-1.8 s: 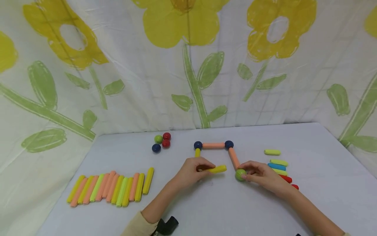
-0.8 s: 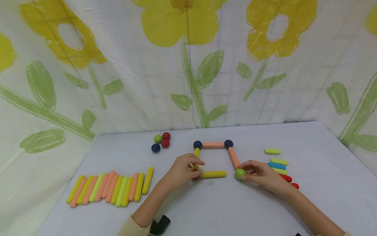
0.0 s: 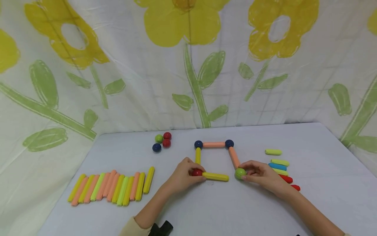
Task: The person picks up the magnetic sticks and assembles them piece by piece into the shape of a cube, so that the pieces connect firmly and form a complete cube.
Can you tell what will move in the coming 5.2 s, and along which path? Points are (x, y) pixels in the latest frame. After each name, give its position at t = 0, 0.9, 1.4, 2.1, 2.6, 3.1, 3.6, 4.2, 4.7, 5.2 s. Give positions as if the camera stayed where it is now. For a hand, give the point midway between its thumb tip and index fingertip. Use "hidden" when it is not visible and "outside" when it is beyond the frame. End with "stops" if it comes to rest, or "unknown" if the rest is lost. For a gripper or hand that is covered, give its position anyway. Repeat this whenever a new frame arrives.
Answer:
long yellow magnetic stick: (149, 180) (149, 180) (149, 180) (149, 180) (149, 180) (149, 180) (149, 179) (155, 177) (165, 163) (193, 146)
short lime magnetic stick: (273, 152) (273, 152) (273, 152) (273, 152) (273, 152) (273, 152) (273, 152) (272, 151) (268, 144) (237, 133)
left hand: (203, 176) (206, 174) (205, 175) (199, 180) (198, 179) (174, 166) (150, 168) (161, 170) (170, 155) (196, 145)
right hand: (239, 172) (236, 171) (234, 170) (234, 176) (250, 160) (267, 146) (268, 149) (268, 151) (263, 144) (234, 133)

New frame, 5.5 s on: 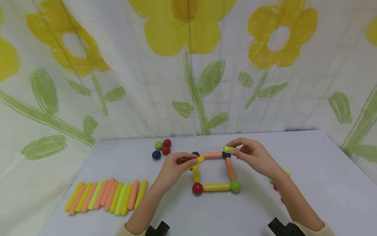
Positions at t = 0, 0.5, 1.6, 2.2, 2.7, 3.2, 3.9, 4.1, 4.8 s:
long yellow magnetic stick: (194, 163) (196, 166) (189, 159) (193, 158) (209, 166) (207, 170) (209, 172) stops
short lime magnetic stick: (231, 150) (221, 156) (217, 158) (217, 155) (222, 149) (218, 153) (221, 158) (220, 158) (220, 161)
left hand: (195, 160) (199, 162) (193, 158) (195, 159) (201, 175) (203, 178) stops
right hand: (226, 151) (216, 157) (214, 160) (214, 155) (221, 149) (219, 150) (225, 153) stops

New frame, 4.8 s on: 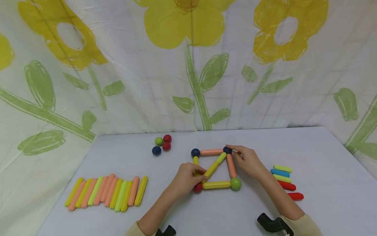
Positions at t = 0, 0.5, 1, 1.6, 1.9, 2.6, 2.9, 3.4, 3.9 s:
long yellow magnetic stick: (141, 191) (141, 191) (141, 191) (141, 191) (141, 191) (149, 193) (154, 196) (168, 177) (164, 170)
left hand: (206, 176) (201, 183) (200, 183) (186, 168) (158, 158) (150, 186) (156, 189) (166, 170) (158, 164)
right hand: (228, 150) (226, 151) (225, 151) (225, 152) (224, 152) (223, 152) (223, 152) (224, 147) (193, 135)

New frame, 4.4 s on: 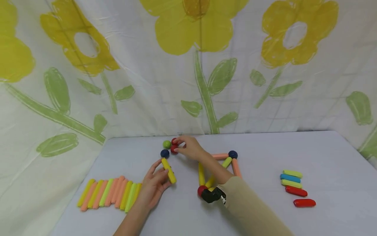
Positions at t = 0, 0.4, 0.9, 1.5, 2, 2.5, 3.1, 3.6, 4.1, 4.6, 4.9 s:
long yellow magnetic stick: (169, 170) (169, 171) (169, 171) (174, 168) (193, 155) (200, 165) (199, 165) (204, 150) stops
red magnetic ball: (174, 149) (174, 149) (171, 151) (188, 144) (207, 143) (213, 139) (206, 149) (209, 141) stops
left hand: (162, 165) (162, 165) (162, 165) (168, 161) (190, 151) (198, 161) (197, 163) (194, 161) (189, 161) (168, 151) (151, 151)
right hand: (172, 147) (170, 149) (167, 150) (183, 144) (204, 143) (211, 138) (203, 149) (206, 141) stops

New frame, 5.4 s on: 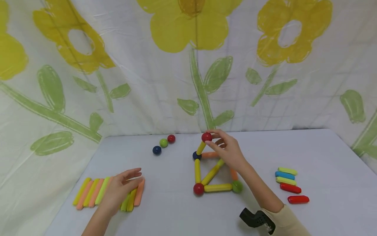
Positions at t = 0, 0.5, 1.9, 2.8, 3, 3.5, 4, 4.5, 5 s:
red magnetic ball: (207, 138) (207, 138) (207, 137) (207, 137) (205, 137) (200, 134) stops
long pink magnetic stick: (140, 192) (143, 192) (193, 179) (199, 178) stops
left hand: (139, 173) (145, 178) (192, 174) (197, 175) (199, 177) (200, 178) (199, 177) (165, 145) (155, 147)
right hand: (203, 138) (204, 138) (204, 137) (204, 137) (203, 137) (197, 133) (197, 131) (197, 133) (195, 140)

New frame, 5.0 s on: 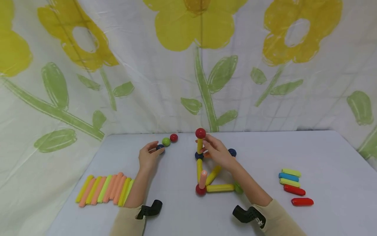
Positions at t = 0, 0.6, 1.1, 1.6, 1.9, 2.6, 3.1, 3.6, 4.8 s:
navy magnetic ball: (160, 148) (168, 140) (197, 159) (203, 168) stops
long yellow magnetic stick: (131, 187) (131, 187) (131, 187) (131, 187) (131, 187) (131, 187) (139, 200) (149, 189) (156, 187)
left hand: (157, 145) (168, 138) (196, 159) (202, 167) (186, 162) (137, 178) (142, 180) (150, 184) (161, 179)

